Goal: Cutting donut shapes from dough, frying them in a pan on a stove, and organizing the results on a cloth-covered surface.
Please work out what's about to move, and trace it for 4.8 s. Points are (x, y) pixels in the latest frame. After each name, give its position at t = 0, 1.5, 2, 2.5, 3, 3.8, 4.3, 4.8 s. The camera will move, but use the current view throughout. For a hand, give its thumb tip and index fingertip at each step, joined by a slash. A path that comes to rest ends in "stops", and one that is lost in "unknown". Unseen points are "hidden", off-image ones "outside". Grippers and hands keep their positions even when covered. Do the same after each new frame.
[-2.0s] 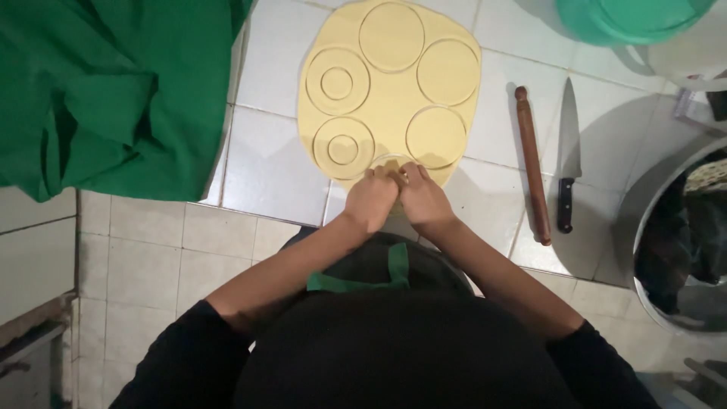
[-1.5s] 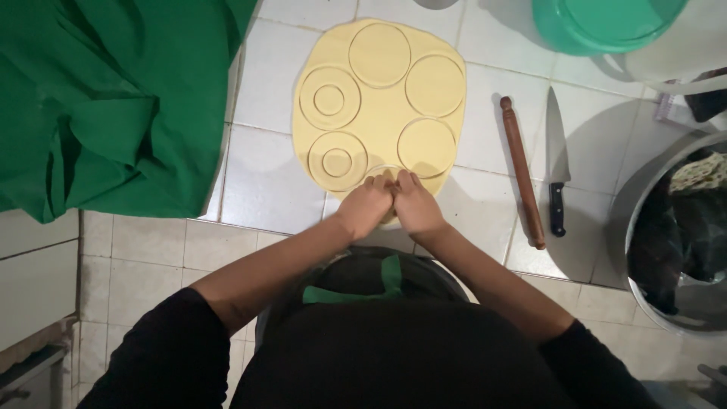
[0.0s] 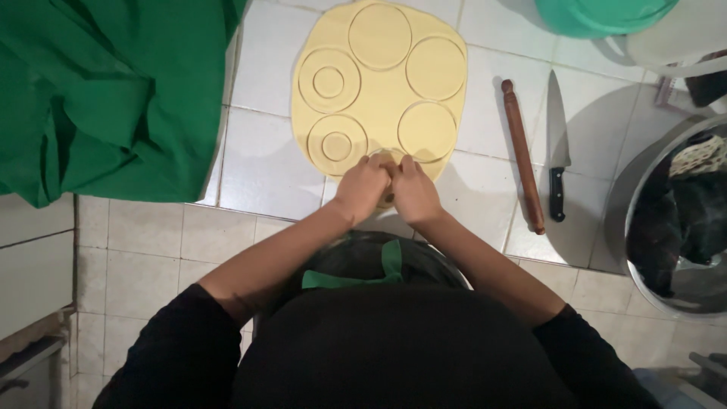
small white ring cutter: (387, 178) (428, 138) (427, 139) (426, 140) (431, 142) (428, 133) (429, 135) (420, 146)
left hand: (382, 188)/(384, 179) (402, 169)/(389, 159) (389, 155)/(376, 134) (414, 159)/(416, 131) (418, 153)/(422, 135) (418, 133)/(418, 131) (420, 134)/(426, 131) (385, 157)/(389, 124)
right hand: (392, 189)/(385, 165) (423, 157)/(433, 119) (423, 165)/(442, 110) (429, 159)/(431, 123) (433, 157)/(429, 123) (439, 142)/(436, 128) (432, 158)/(437, 132) (435, 155)/(411, 136)

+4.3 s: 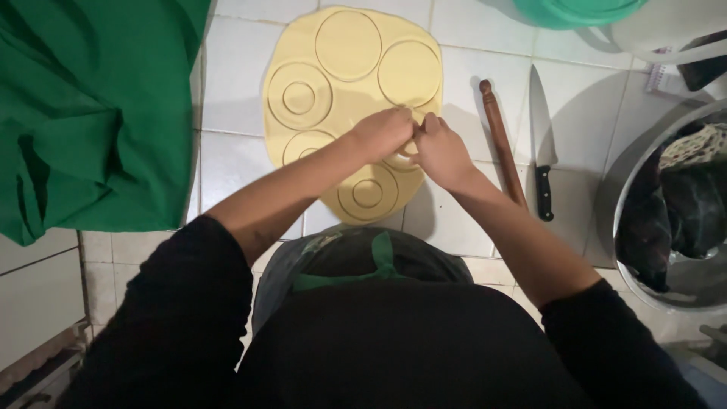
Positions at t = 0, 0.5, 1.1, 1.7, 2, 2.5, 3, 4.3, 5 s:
small white ring cutter: (409, 139) (400, 150) (416, 109) (418, 79) (421, 78) (413, 80) (409, 90) (412, 96) (411, 90)
left hand: (400, 138)/(405, 135) (364, 165)/(365, 132) (358, 177)/(358, 159) (352, 177)/(352, 157) (354, 175)/(354, 156) (357, 175)/(356, 157) (391, 116)/(381, 80) (363, 172)/(354, 150) (355, 179)/(347, 156)
right hand: (414, 161)/(415, 135) (416, 158)/(390, 141) (413, 130)/(421, 91) (421, 100)/(421, 56) (423, 101)/(421, 57) (415, 103)/(414, 58) (425, 107)/(420, 61) (402, 95)/(400, 89) (423, 93)/(396, 84)

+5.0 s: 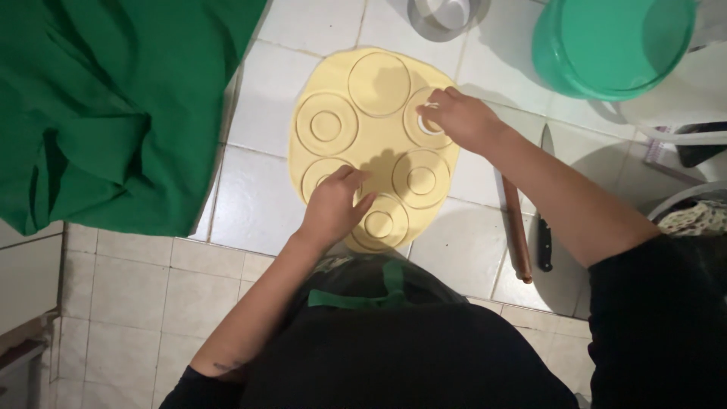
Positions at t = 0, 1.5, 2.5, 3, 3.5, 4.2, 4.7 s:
small white ring cutter: (432, 119) (385, 81) (391, 85) (396, 87) (394, 92) (382, 149) (380, 150)
left hand: (373, 197)/(368, 175) (371, 101)/(372, 81) (356, 124)/(345, 95) (332, 199)/(323, 182) (338, 206)/(331, 190) (341, 201)/(337, 187) (344, 195)/(339, 179)
right hand: (442, 124)/(419, 111) (399, 103)/(381, 55) (382, 84)/(386, 70) (401, 106)/(393, 66) (381, 105)/(413, 85) (376, 166)/(388, 128) (375, 168)/(384, 130)

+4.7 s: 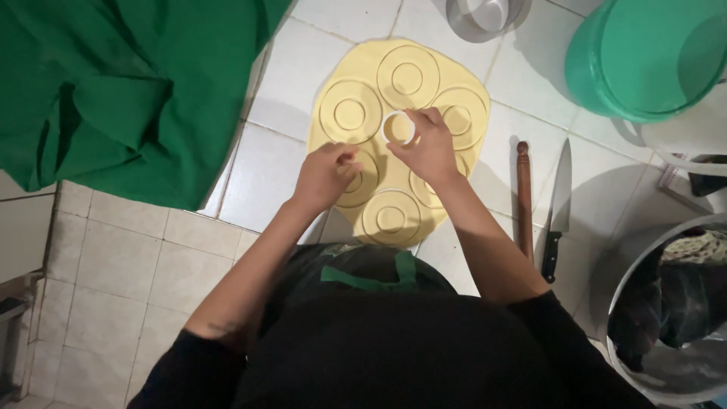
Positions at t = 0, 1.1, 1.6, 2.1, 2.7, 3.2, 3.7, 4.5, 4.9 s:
small white ring cutter: (398, 128) (400, 133) (404, 127) (403, 140) (404, 136) (414, 160) stops
left hand: (359, 167)/(356, 151) (389, 134)/(395, 126) (383, 144)/(384, 134) (353, 173)/(346, 157) (351, 187)/(345, 172) (350, 179)/(347, 162) (365, 178)/(361, 160) (397, 166)/(397, 160) (405, 166)/(403, 160)
right hand: (391, 146)/(405, 110) (403, 153)/(399, 126) (407, 151)/(406, 121) (415, 149)/(391, 133) (389, 151)/(415, 132) (409, 178)/(422, 142) (406, 177)/(418, 143) (418, 179)/(411, 153) (419, 177)/(410, 158)

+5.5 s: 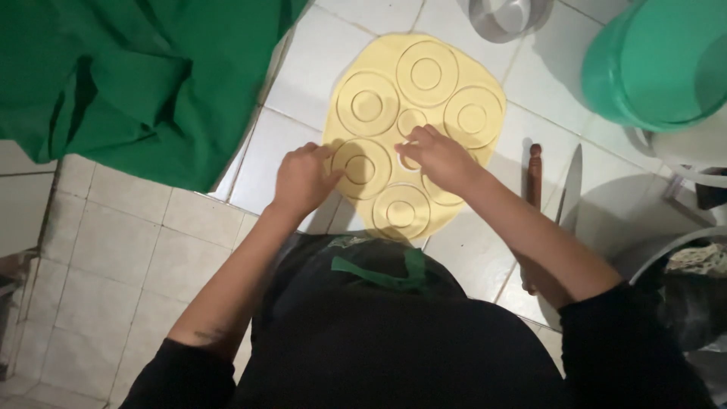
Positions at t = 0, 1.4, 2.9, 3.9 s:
small white ring cutter: (412, 156) (396, 57) (390, 63) (393, 50)
left hand: (341, 173)/(333, 153) (312, 159)/(301, 146) (377, 68)/(368, 63) (316, 206)/(304, 193)
right hand: (426, 163)/(396, 149) (392, 79)/(414, 15) (377, 47)/(384, 53) (375, 67)/(417, 47)

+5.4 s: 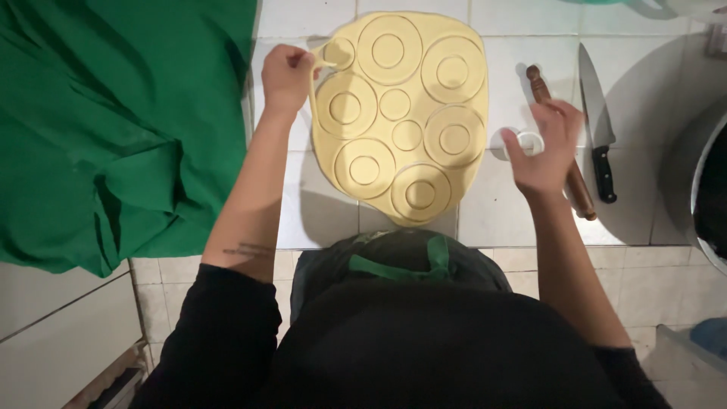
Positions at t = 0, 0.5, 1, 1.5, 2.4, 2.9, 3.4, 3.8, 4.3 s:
small dough disc: (337, 53) (337, 53) (330, 48) (339, 59) (354, 52) (296, 41) (281, 46) stops
dough trimming with triangular tip: (318, 68) (263, 32) (269, 121) (271, 126) (236, 108) stops
long dough trimming: (363, 23) (346, 21) (347, 24) (362, 38) (371, 38) (368, 24) (435, 10) (408, 29) (415, 27)
thin dough trimming: hidden hidden hidden hidden hidden (344, 77) (339, 75) (334, 67) (335, 57)
left hand: (310, 56)/(306, 60) (291, 52)/(291, 41) (321, 157)/(301, 147) (317, 147)/(300, 147) (358, 51)/(356, 51) (300, 42)/(292, 31) (339, 75)/(330, 75) (333, 68)/(322, 65) (330, 41)/(319, 34)
right hand: (505, 133)/(533, 113) (346, 17)/outside (345, 25)/(345, 15) (364, 38)/(365, 26) (376, 38)/(372, 24) (376, 22)/(376, 10) outside (404, 40)/(403, 20) (411, 33)/(414, 23)

